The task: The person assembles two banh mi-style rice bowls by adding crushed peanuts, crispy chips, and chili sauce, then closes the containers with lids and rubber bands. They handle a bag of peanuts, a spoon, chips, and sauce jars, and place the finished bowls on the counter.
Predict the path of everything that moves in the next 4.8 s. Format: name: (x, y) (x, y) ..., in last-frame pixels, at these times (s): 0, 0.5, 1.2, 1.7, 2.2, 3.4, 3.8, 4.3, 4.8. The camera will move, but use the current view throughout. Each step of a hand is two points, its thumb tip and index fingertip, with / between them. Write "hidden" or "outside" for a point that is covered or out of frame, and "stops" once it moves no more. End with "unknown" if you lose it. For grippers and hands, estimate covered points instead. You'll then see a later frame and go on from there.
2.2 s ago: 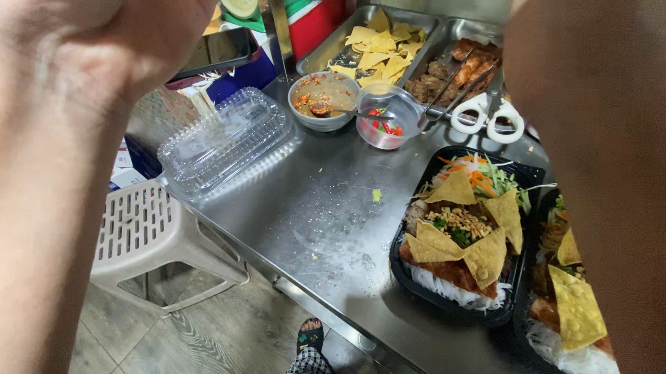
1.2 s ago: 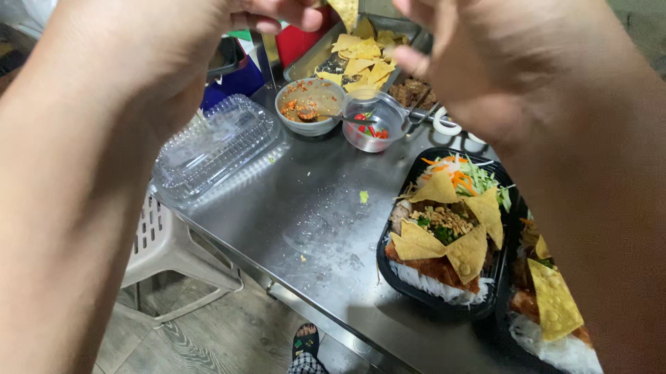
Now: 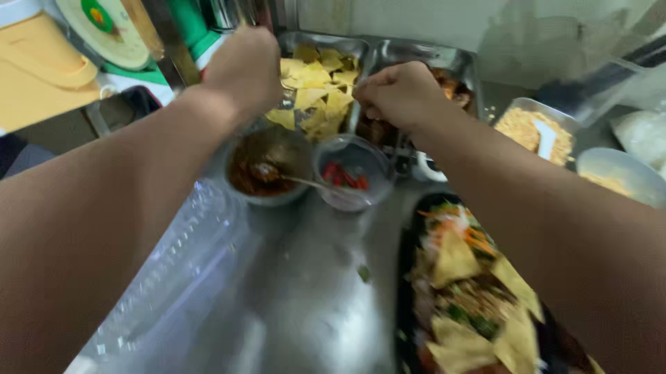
yellow triangular chip: hidden hidden hidden (458, 90) (610, 306) (580, 298) stops
yellow triangular chip: hidden hidden hidden (491, 71) outside (663, 318) stops
fried spring roll piece: hidden hidden hidden hidden hidden hidden outside outside (654, 314)
left hand: (270, 88)/(270, 79) (314, 95)/(306, 80) (308, 81)/(298, 61) (457, 81)/(455, 76) (543, 274)/(541, 250) (540, 237)/(519, 213) (596, 230)/(565, 216) (503, 254)/(489, 232) (511, 242)/(497, 222)
right hand: (355, 93)/(361, 99) (333, 87)/(349, 70) (347, 107)/(347, 105) (525, 75)/(485, 114) (651, 282)/(646, 264) outside outside (616, 271)/(628, 256) outside

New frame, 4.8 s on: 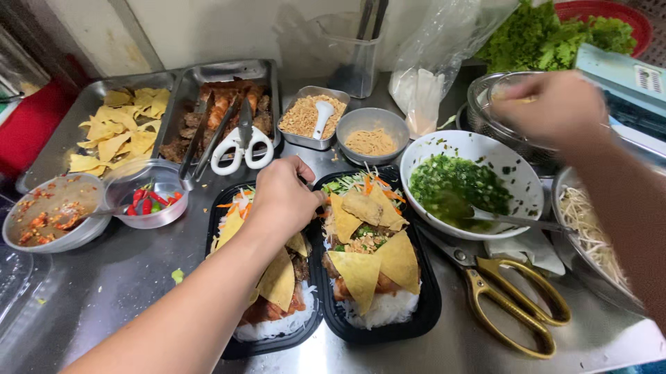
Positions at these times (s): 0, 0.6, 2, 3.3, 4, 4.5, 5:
fried spring roll piece: hidden (493, 107) (373, 253) stops
fried spring roll piece: hidden hidden hidden hidden (255, 278) (268, 276) (264, 268)
fried spring roll piece: hidden hidden (549, 103) (531, 99) (273, 214) (259, 222) (273, 220)
left hand: (323, 198)/(308, 186) (326, 225)/(304, 211) (361, 213)/(343, 177) (400, 52)/(378, 52) (264, 300)/(242, 270) (279, 293)/(261, 241) (269, 214)/(246, 217)
right hand: (485, 114)/(504, 111) (474, 130)/(502, 126) (537, 114)/(554, 100) (527, 115)/(552, 125) (270, 226)/(307, 206) (289, 263)/(312, 227) (290, 208)/(317, 208)

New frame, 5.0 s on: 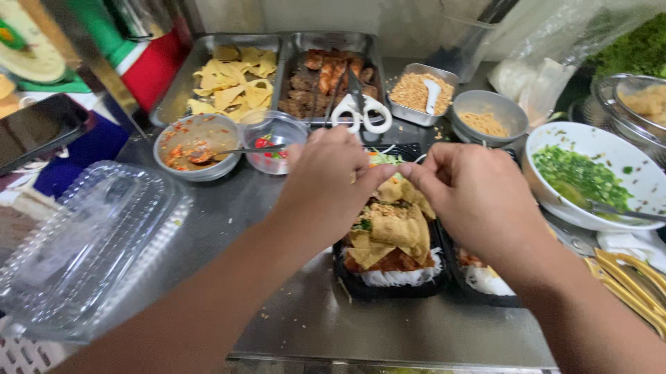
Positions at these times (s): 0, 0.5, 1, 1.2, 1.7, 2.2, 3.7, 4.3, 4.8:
fried spring roll piece: (390, 187) (384, 179) (376, 183) hidden hidden hidden hidden hidden hidden
left hand: (390, 180)/(364, 181) (387, 185)/(375, 177) (368, 203)/(362, 173) (331, 223)/(321, 210) outside unknown
right hand: (410, 177)/(431, 182) (404, 193)/(415, 163) (401, 212)/(414, 172) (347, 239)/(344, 182) unknown

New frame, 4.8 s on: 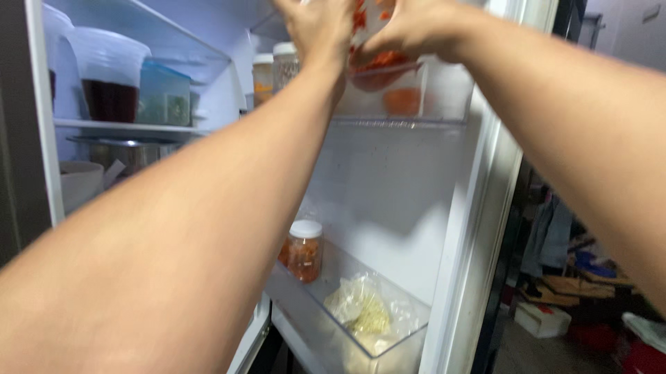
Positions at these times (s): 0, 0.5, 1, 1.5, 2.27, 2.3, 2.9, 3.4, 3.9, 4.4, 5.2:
clear jar of chili sauce: (380, 47) outside hidden hidden hidden hidden hidden hidden hidden hidden hidden
black refrigerator door: (401, 187) (401, 133) (353, 339) hidden hidden hidden hidden hidden hidden hidden hidden
right hand: (361, 62)/(369, 31) outside outside/(636, 150) unknown

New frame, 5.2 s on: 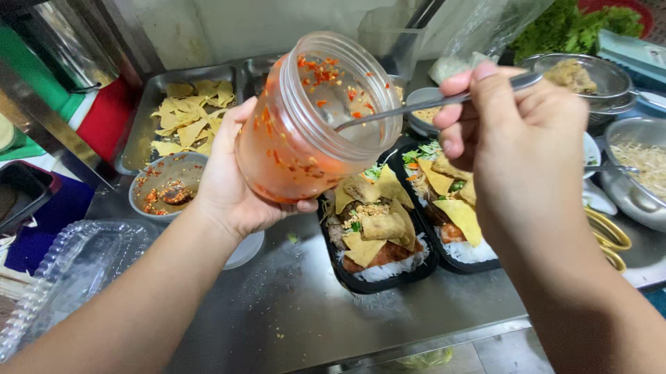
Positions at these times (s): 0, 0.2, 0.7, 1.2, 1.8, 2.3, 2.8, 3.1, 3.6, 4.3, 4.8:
clear jar of chili sauce: (312, 123) (313, 118) (300, 164) (259, 211) (283, 175) (291, 156) (286, 156) (282, 157) (302, 160) (312, 138) (337, 105)
long metal spoon: (437, 103) (436, 110) (401, 93) (394, 133) (462, 73) (392, 133) (415, 131) (403, 173) (395, 138) (477, 134) (438, 41)
left hand: (250, 97)/(309, 108) (246, 101)/(306, 105) (244, 157)/(298, 151) (200, 210)/(259, 199) (225, 169)/(275, 163) (237, 141)/(289, 130) (222, 135)/(294, 113) (217, 138)/(284, 118) (250, 150)/(299, 144) (258, 134)/(303, 129) (286, 100)/(332, 101)
right hand: (483, 58)/(447, 87) (476, 68)/(437, 99) (510, 54)/(490, 72) (423, 115)/(412, 124) (532, 27)/(499, 50) (428, 98)/(402, 125) (465, 96)/(426, 122) (446, 145)/(410, 167) (480, 127)/(474, 139) (507, 132)/(494, 139) outside/(465, 35)

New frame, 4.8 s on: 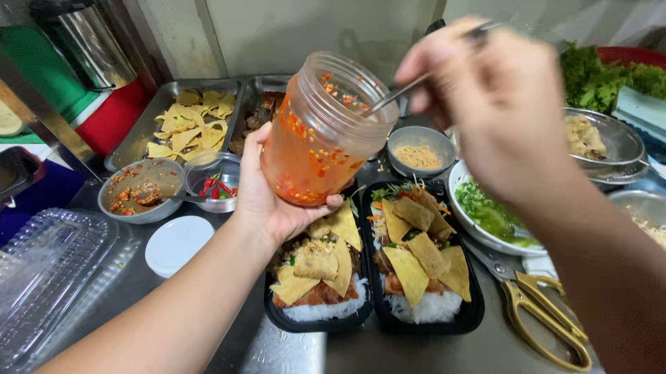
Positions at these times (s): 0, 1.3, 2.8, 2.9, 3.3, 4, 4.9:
black food tray with noodles and toppings: (316, 262) (316, 262) (349, 236) (350, 237) (336, 278) (336, 275) (330, 272)
clear jar of chili sauce: (323, 133) (427, 106) stops
clear plastic tray lid: (42, 286) (42, 286) (408, 248) (406, 241) (377, 235) (342, 267) (342, 262)
left hand: (267, 123)/(318, 128) (74, 278)/outside (293, 203)/(293, 217) (299, 203)/(296, 213) (257, 279)/(260, 286) (259, 274)/(264, 285) (247, 236)/(256, 245)
right hand: (477, 48)/(442, 82) (411, 114)/(421, 105) (363, 268)/(433, 203) (355, 272)/(426, 208) (337, 255)/(370, 209) (287, 316)/(308, 232) (291, 332)/(308, 244)

